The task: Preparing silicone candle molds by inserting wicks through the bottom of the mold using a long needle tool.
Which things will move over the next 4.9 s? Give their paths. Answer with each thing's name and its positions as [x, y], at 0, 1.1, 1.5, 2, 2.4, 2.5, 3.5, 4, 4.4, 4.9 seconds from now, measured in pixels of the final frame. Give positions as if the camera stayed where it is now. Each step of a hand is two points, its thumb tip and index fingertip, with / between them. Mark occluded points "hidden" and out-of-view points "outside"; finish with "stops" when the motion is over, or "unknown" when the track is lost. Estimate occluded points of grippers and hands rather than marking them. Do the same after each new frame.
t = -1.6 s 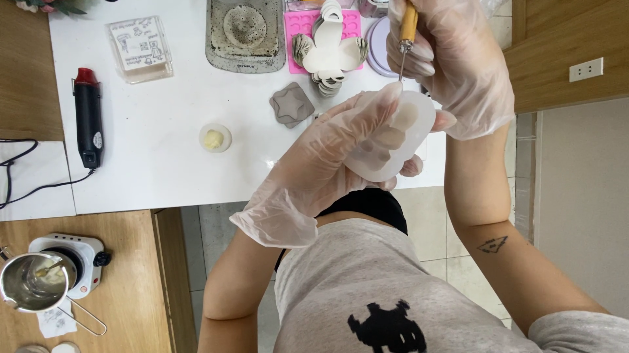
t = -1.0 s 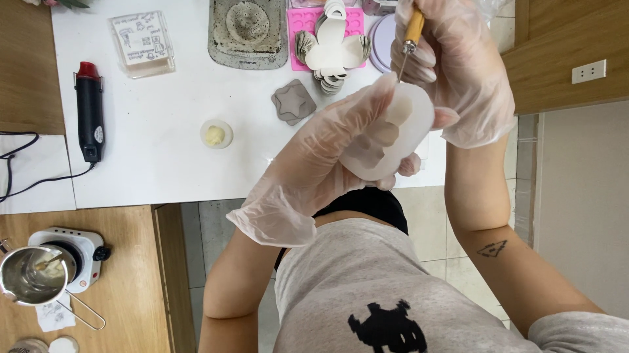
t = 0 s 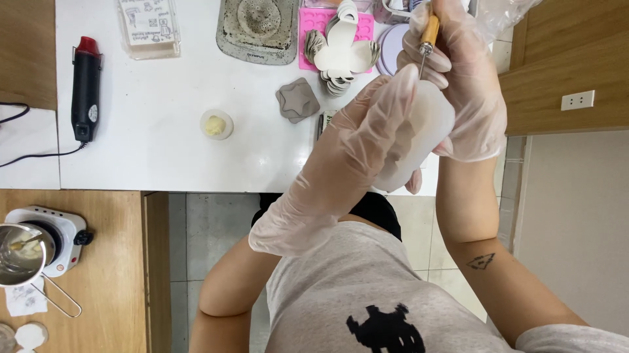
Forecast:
translucent white silicone candle mold: [418, 132] [416, 137] [423, 140] [442, 131] [430, 118] [427, 125] [448, 143] [433, 140] [395, 130] [357, 128]
wooden-handled needle tool: [427, 45] [410, 52] [403, 54] [435, 51] [442, 61] [446, 66] [564, 51] [515, 59] [429, 64] [404, 22]
left hand: [396, 92]/[432, 91] [404, 90]/[432, 91] [404, 105]/[430, 87] [433, 96]/[450, 100] [413, 98]/[434, 91] [419, 110]/[433, 93] [447, 119]/[442, 116] [437, 109]/[425, 109] [386, 93]/[379, 104] [339, 95]/[330, 109]
right hand: outside/[427, 43] outside/[417, 47] outside/[408, 53] [454, 1]/[440, 49] [462, 2]/[438, 52] [456, 4]/[434, 53] [477, 10]/[449, 69] [451, 20]/[423, 60] [416, 19]/[400, 45] outside/[422, 11]

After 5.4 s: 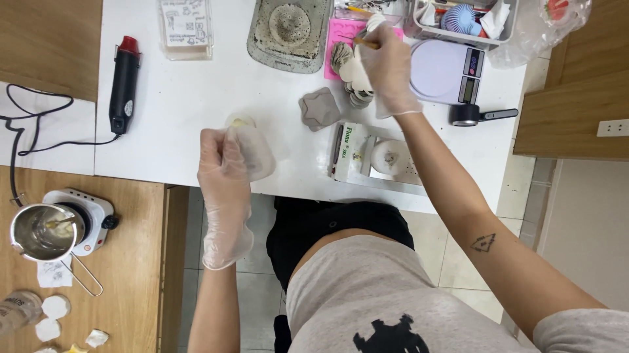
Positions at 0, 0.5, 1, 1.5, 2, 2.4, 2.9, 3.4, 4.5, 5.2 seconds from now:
translucent white silicone candle mold: [253, 150] [256, 157] [302, 122] [362, 101] [394, 85] [400, 85] [410, 80] [417, 77] [432, 92] [442, 78]
wooden-handled needle tool: [360, 40] [279, 107] [314, 115] stops
candle wick with metal tab: [421, 151] [421, 151] [421, 151] [430, 144] [402, 93] [403, 92] [409, 89] [416, 91] [428, 80] hidden
left hand: [232, 135]/[236, 146] [232, 136]/[234, 152] [288, 92]/[289, 113] [348, 73]/[347, 89] [375, 68]/[373, 84] [381, 73]/[374, 91] [390, 82]/[386, 87] [400, 82]/[396, 72] [415, 72]/[403, 83] [426, 87]/[416, 78]
right hand: [361, 46]/[371, 43] [283, 112]/[285, 108] [428, 125]/[434, 116] [420, 132]/[424, 130] [400, 104]/[413, 87] [406, 98]/[423, 90] [407, 99]/[428, 84] [419, 102]/[434, 85] [437, 87]/[455, 82] [430, 107]/[465, 83]

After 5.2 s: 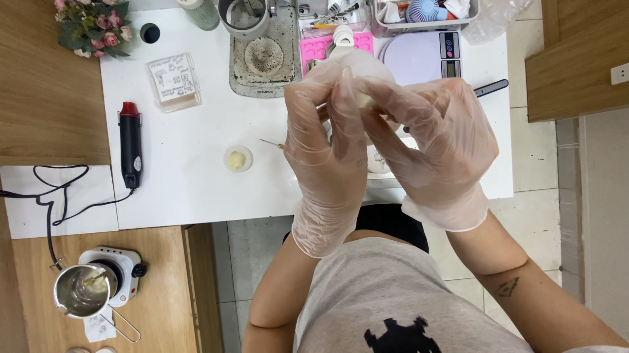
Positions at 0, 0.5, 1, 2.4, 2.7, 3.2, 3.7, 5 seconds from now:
translucent white silicone candle mold: [363, 80] [365, 78] [366, 79] [298, 124] [281, 148] [281, 161] [274, 162] [219, 193]
candle wick with metal tab: hidden hidden hidden hidden hidden hidden [300, 167] [241, 206]
left hand: [350, 92]/[340, 86] [351, 93]/[343, 88] [355, 94]/[344, 89] [296, 136]/[260, 103] [295, 170]/[248, 132] [274, 188]/[252, 155] [252, 175]/[235, 145] [209, 196]/[191, 170]
right hand: [364, 108]/[375, 83] [366, 104]/[380, 92] [374, 105]/[378, 88] [309, 136]/[310, 119] [296, 157]/[297, 151] [297, 179]/[293, 167] [290, 186]/[291, 159] [273, 123]/[275, 118]

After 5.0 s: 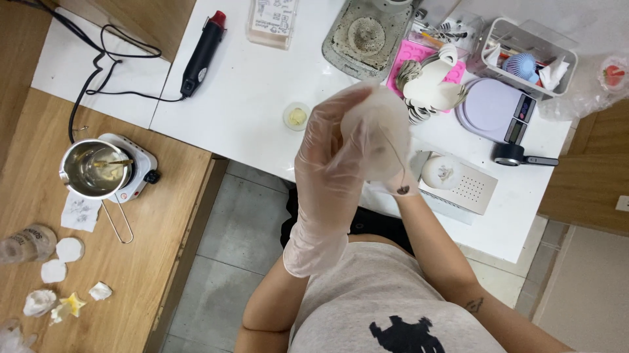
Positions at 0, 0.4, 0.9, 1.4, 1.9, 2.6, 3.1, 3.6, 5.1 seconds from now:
translucent white silicone candle mold: [379, 132] [444, 120] [517, 144] [525, 145] [530, 146] [535, 148] [534, 148] [535, 150] [540, 153]
wooden-handled needle tool: hidden [589, 229] [587, 218] [594, 206] [595, 207] [595, 215] [602, 209] [599, 212] [577, 220]
candle wick with metal tab: [395, 154] [463, 140] [533, 175] [539, 174] [545, 177] [549, 178] [547, 177] [549, 180] [551, 181]
left hand: [371, 131]/[363, 100] [430, 116]/[429, 84] [505, 128]/[497, 102] [515, 132]/[506, 107] [518, 131]/[512, 108] [522, 137]/[514, 110] [526, 138]/[513, 111] [524, 137]/[518, 116] [524, 144]/[515, 117]
right hand: [385, 102]/[389, 99] [606, 223]/[597, 217] outside/[618, 216] outside outside outside outside outside [587, 237]/[585, 215]

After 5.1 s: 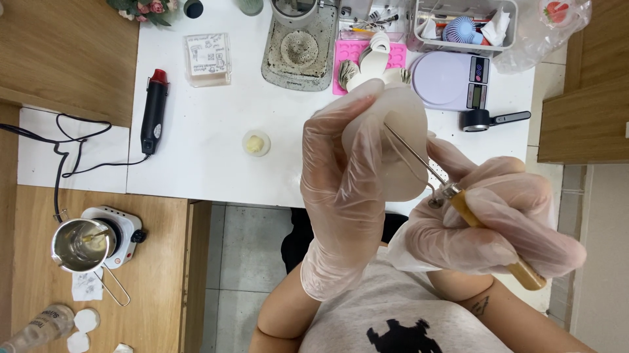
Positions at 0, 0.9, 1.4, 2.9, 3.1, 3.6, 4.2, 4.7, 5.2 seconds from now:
translucent white silicone candle mold: [393, 143] [390, 145] [382, 145] [331, 117] [306, 138] [222, 194] [261, 148] [280, 132] [300, 124]
wooden-handled needle tool: [456, 197] [441, 195] [428, 195] [357, 143] [326, 159] [294, 148] hidden hidden hidden
candle wick with metal tab: [411, 168] [412, 163] [382, 217] [351, 163] [324, 165] [233, 208] [262, 175] [293, 141] [281, 113]
left hand: [368, 141]/[366, 113] [368, 144]/[365, 116] [365, 177]/[354, 136] [298, 97]/[304, 96] [277, 115]/[281, 117] [193, 193]/[206, 180] [230, 144]/[246, 141] [257, 119]/[262, 113] [273, 99]/[276, 104]
right hand: [457, 216]/[469, 187] [456, 231]/[477, 188] [461, 208]/[473, 196] [355, 147]/[373, 140] [327, 161]/[336, 154] [299, 161]/[293, 153] [269, 177]/[268, 127] [276, 161]/[290, 114] [287, 144]/[299, 110]

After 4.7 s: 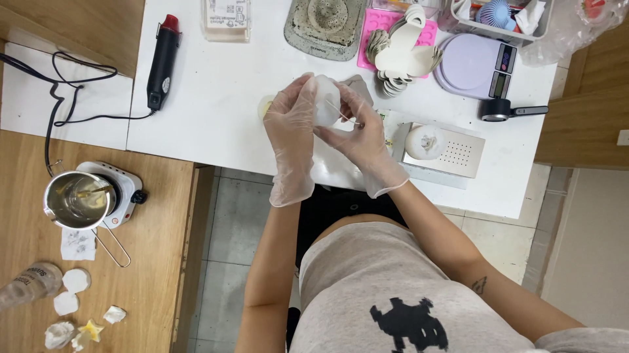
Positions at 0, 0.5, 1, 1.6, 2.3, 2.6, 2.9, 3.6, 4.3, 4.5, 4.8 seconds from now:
translucent white silicone candle mold: [325, 101] [350, 94] [350, 90] [367, 80] [386, 114] [386, 112] [383, 111] [370, 87] [372, 92] [375, 93] [378, 99]
candle wick with metal tab: [340, 113] [332, 80] [326, 72] [398, 85] [408, 123] [390, 79] [386, 67] [362, 55] [357, 58] [362, 59] [368, 64]
left hand: [308, 84]/[309, 78] [328, 63]/[326, 70] [341, 76]/[329, 71] [356, 65]/[356, 52] [402, 105]/[395, 81] [401, 103]/[392, 74] [395, 101]/[386, 81] [370, 73]/[367, 65] [366, 77]/[365, 69] [371, 80]/[370, 67] [385, 114]/[376, 74]
right hand: [315, 133]/[336, 84] [332, 115]/[351, 79] [338, 113]/[361, 71] [399, 91]/[409, 69] [388, 70]/[386, 77] [392, 57]/[391, 74] [397, 47]/[389, 55] [395, 108]/[404, 99] [387, 120]/[383, 107] [412, 104]/[400, 92] [403, 103]/[411, 96]

